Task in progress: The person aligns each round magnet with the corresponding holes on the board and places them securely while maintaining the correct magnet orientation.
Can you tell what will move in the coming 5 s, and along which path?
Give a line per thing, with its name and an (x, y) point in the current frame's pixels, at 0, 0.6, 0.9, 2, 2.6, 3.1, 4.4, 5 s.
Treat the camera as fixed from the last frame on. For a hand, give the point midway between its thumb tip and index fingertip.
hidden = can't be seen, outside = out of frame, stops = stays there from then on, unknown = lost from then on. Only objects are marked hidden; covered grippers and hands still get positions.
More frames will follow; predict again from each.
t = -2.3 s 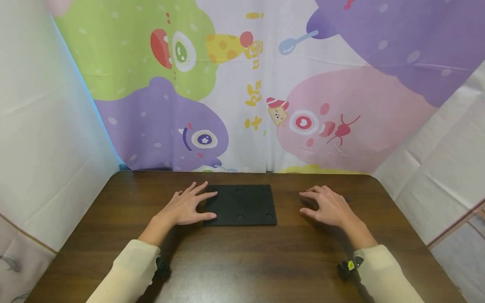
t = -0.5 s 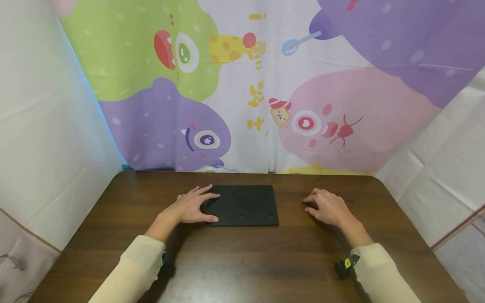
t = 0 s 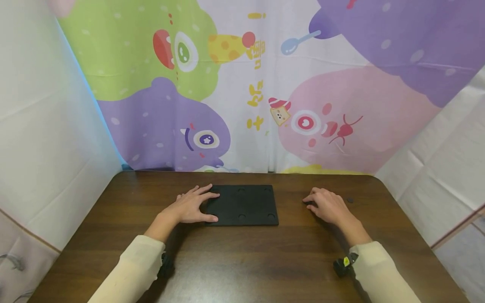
round dark magnet: (308, 204) (307, 204) (307, 203) (306, 199) (300, 197) (295, 195) (283, 191) (276, 190)
right hand: (300, 202) (300, 201) (300, 202) (299, 197) (294, 195) (290, 194) (279, 189) (272, 188)

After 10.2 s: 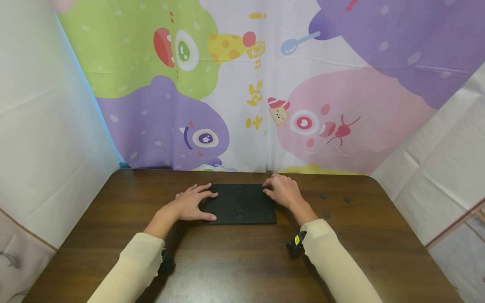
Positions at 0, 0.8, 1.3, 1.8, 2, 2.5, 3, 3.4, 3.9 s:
right hand: (260, 187) (263, 187) (265, 187) (269, 187) (272, 187) (277, 188) (281, 188) (285, 188) (289, 188)

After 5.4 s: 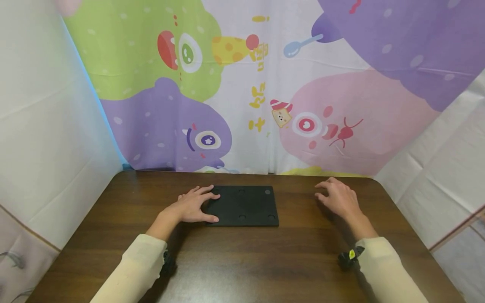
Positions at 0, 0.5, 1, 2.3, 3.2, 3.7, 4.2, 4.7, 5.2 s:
right hand: (310, 189) (314, 185) (314, 187) (317, 197) stops

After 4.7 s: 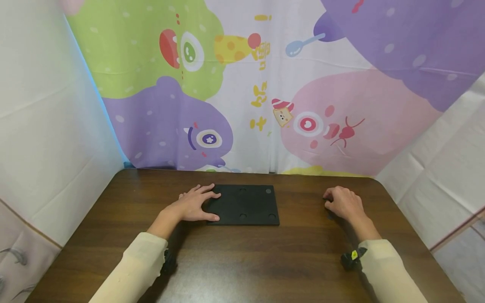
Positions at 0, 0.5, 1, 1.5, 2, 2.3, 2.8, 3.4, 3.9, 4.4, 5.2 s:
round dark magnet: (326, 199) (325, 197) (324, 197) (321, 198) (318, 199) (316, 200) (312, 200) (308, 202) (305, 202) (300, 205) (292, 208)
right hand: (319, 199) (319, 196) (317, 196) (315, 197) (312, 198) (310, 199) (307, 199) (303, 200) (300, 202) (294, 204) (286, 206)

